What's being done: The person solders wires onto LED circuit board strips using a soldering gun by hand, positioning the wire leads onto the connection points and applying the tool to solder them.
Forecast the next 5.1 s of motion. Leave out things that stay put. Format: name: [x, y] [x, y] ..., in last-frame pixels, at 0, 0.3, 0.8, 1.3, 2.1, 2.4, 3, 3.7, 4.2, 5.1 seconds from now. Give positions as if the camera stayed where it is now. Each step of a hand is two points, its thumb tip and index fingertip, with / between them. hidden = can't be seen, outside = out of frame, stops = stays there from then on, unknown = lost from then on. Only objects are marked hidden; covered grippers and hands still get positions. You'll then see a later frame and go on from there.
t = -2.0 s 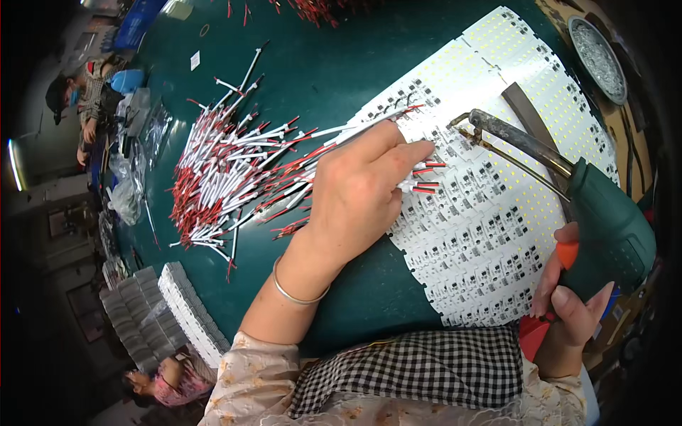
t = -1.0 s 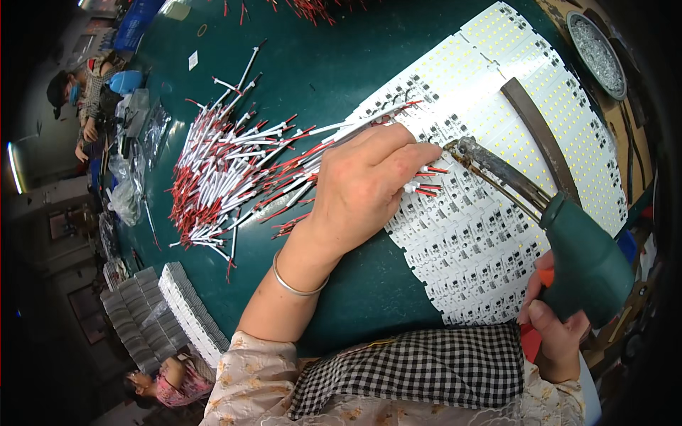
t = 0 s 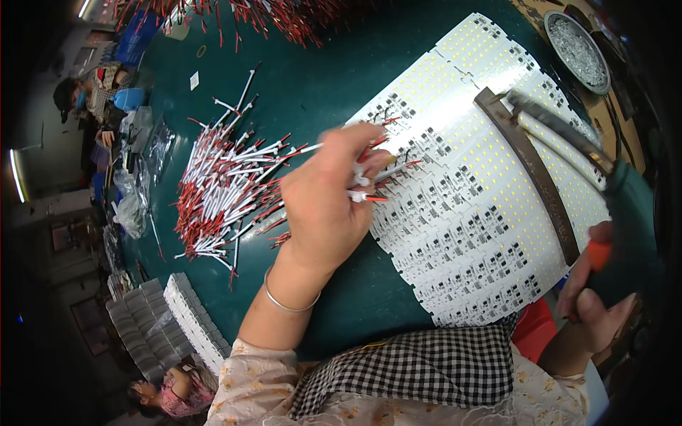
green soldering gun: [629, 208] [598, 212] [592, 209] [573, 207] [586, 197] [591, 200] [569, 230] [646, 208] hidden [540, 287]
bunch of red and white wires: [357, 192] [391, 186] [396, 189] [393, 186] [390, 183] [391, 182] [395, 187] [392, 191] [341, 217] [341, 253]
left hand: [368, 150]/[375, 142] [375, 175]/[415, 140] [376, 176]/[418, 148] [374, 176]/[419, 146] [374, 177]/[418, 148] [373, 175]/[416, 142] [383, 177]/[419, 155] [387, 177]/[421, 154] [341, 212]/[347, 156] [349, 247]/[367, 235]
right hand: [586, 291]/[601, 218] [560, 287]/[570, 228] [552, 283]/[565, 228] [539, 278]/[547, 229] [547, 272]/[555, 220] [558, 274]/[565, 220] [530, 297]/[540, 256] [609, 278]/[611, 208] [638, 224]/[646, 183] [490, 349]/[523, 284]

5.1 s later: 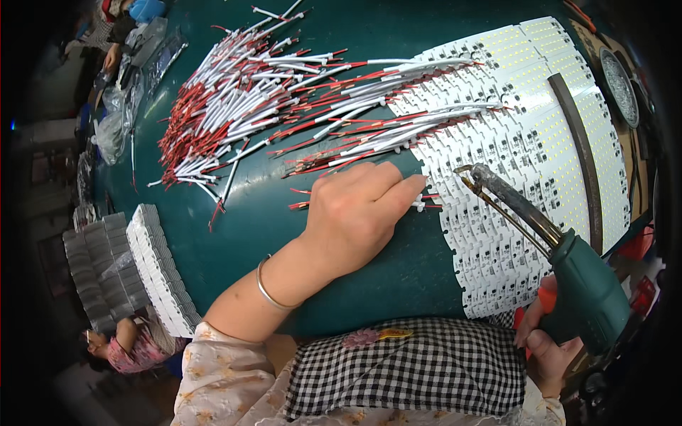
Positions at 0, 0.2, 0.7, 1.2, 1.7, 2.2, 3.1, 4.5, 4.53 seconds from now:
green soldering gun: [579, 272] [576, 269] [563, 268] [548, 263] [582, 267] [558, 285] [533, 297] [601, 269] [606, 264]
left hand: [382, 196]/[413, 183] [387, 199]/[415, 186] [385, 199]/[423, 186] [385, 200]/[426, 184] [386, 203]/[426, 186] [396, 197]/[425, 194] [395, 208]/[424, 196] [397, 203]/[422, 193] [395, 192]/[417, 181]
right hand: [532, 332]/[554, 272] [526, 330]/[549, 273] [515, 327]/[536, 274] [500, 324]/[517, 280] [530, 329]/[553, 271] [513, 336]/[535, 287] [496, 342]/[507, 318] [548, 327]/[564, 269] [550, 329]/[568, 268]

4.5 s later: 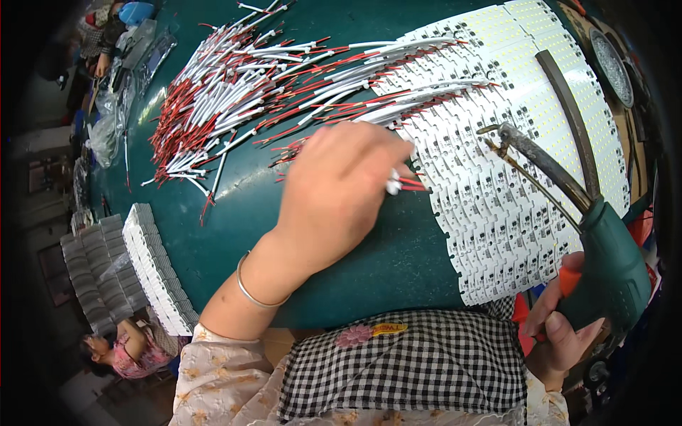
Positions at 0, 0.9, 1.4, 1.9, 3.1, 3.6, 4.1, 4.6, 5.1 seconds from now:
green soldering gun: [608, 243] [581, 247] [560, 241] [587, 243] [545, 277] [574, 271] [575, 271] [612, 245] [600, 249]
bunch of red and white wires: [357, 177] [365, 187] [366, 191] [366, 191] [368, 191] [367, 191] [369, 193] [370, 188] [364, 178]
left hand: [384, 174]/[406, 161] [382, 171]/[417, 162] [382, 179]/[422, 161] [389, 179]/[420, 163] [389, 184]/[426, 170] [392, 187]/[427, 171] [395, 188]/[428, 173] [386, 183]/[424, 169] [404, 163]/[427, 132]
right hand: [553, 312]/[569, 249] [534, 315]/[552, 258] [517, 307]/[531, 264] [528, 306]/[548, 257] [499, 327]/[516, 286] [526, 322]/[546, 277] [515, 322]/[538, 279] [558, 312]/[577, 249] [549, 315]/[566, 255]

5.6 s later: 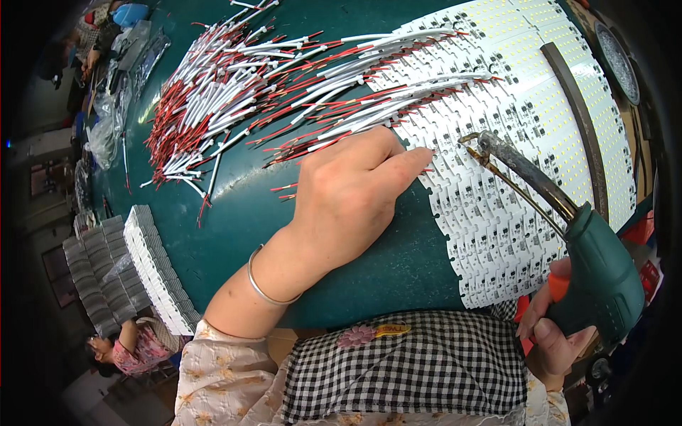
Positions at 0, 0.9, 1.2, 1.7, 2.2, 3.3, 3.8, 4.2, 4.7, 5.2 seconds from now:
green soldering gun: [597, 250] [574, 242] [563, 250] [599, 246] [578, 263] [602, 260] hidden hidden hidden hidden
thick bunch of red and white wires: hidden hidden hidden hidden hidden hidden hidden hidden [215, 91] [85, 160]
left hand: [392, 163]/[423, 153] [407, 161]/[418, 154] [407, 161]/[419, 156] [405, 161]/[417, 156] [401, 168]/[429, 163] [404, 183]/[436, 166] [397, 175]/[420, 152] [286, 157]/[281, 142] [232, 104]/[220, 87] [98, 137]/[96, 129]
right hand: [541, 320]/[562, 258] [526, 307]/[541, 257] [514, 308]/[536, 262] [541, 315]/[563, 253] [529, 321]/[546, 273] [542, 325]/[567, 265] unknown

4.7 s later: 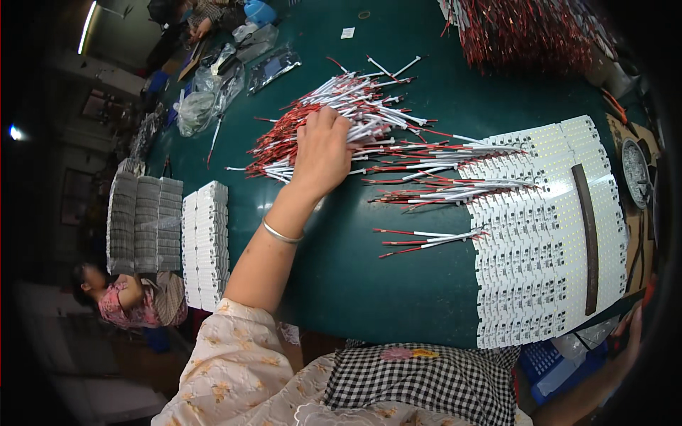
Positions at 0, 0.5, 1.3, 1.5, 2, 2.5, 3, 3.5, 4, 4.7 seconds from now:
green soldering gun: hidden [650, 275] [625, 283] [603, 297] [587, 305] [573, 300] [572, 300] [591, 303] [574, 316] [597, 305]
thick bunch of red and white wires: [341, 128] [228, 120] [351, 192] [441, 243] [454, 241] [452, 240] [453, 239] [453, 238] [451, 239] [450, 242]
left hand: [350, 144]/[347, 127] [254, 112]/[248, 102] [373, 180]/[370, 164] [447, 236]/[465, 228] [459, 237]/[488, 227] [460, 239]/[489, 226] [466, 241]/[484, 227] [467, 237]/[485, 225] [464, 239]/[486, 231] [464, 242]/[487, 233]
right hand: [639, 307]/[645, 285] [621, 324]/[638, 293] [579, 335]/[602, 291] [562, 343]/[584, 304] [547, 350]/[566, 313] [536, 341]/[554, 311] [532, 341]/[547, 317] [553, 345]/[566, 312] [536, 354]/[549, 327] [555, 350]/[570, 316]

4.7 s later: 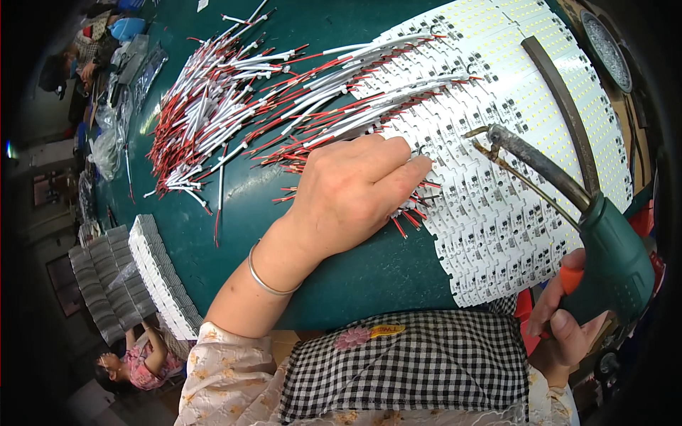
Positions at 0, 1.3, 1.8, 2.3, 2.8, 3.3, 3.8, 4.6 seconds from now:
green soldering gun: [610, 236] [586, 234] [565, 242] [604, 232] [587, 256] [571, 260] [558, 264] [621, 233]
thick bunch of red and white wires: [373, 192] [384, 182] stops
left hand: [395, 183]/[422, 163] [396, 169]/[430, 145] [398, 173]/[433, 146] [401, 168]/[418, 154] [403, 170]/[429, 154] [410, 173]/[432, 157] [408, 171]/[429, 157] [405, 170]/[437, 150]
right hand: [561, 312]/[573, 248] [543, 304]/[558, 248] [520, 304]/[539, 272] [554, 307]/[571, 246] [541, 318]/[556, 265] [522, 317]/[540, 279] [513, 321]/[522, 295] [570, 308]/[584, 244]

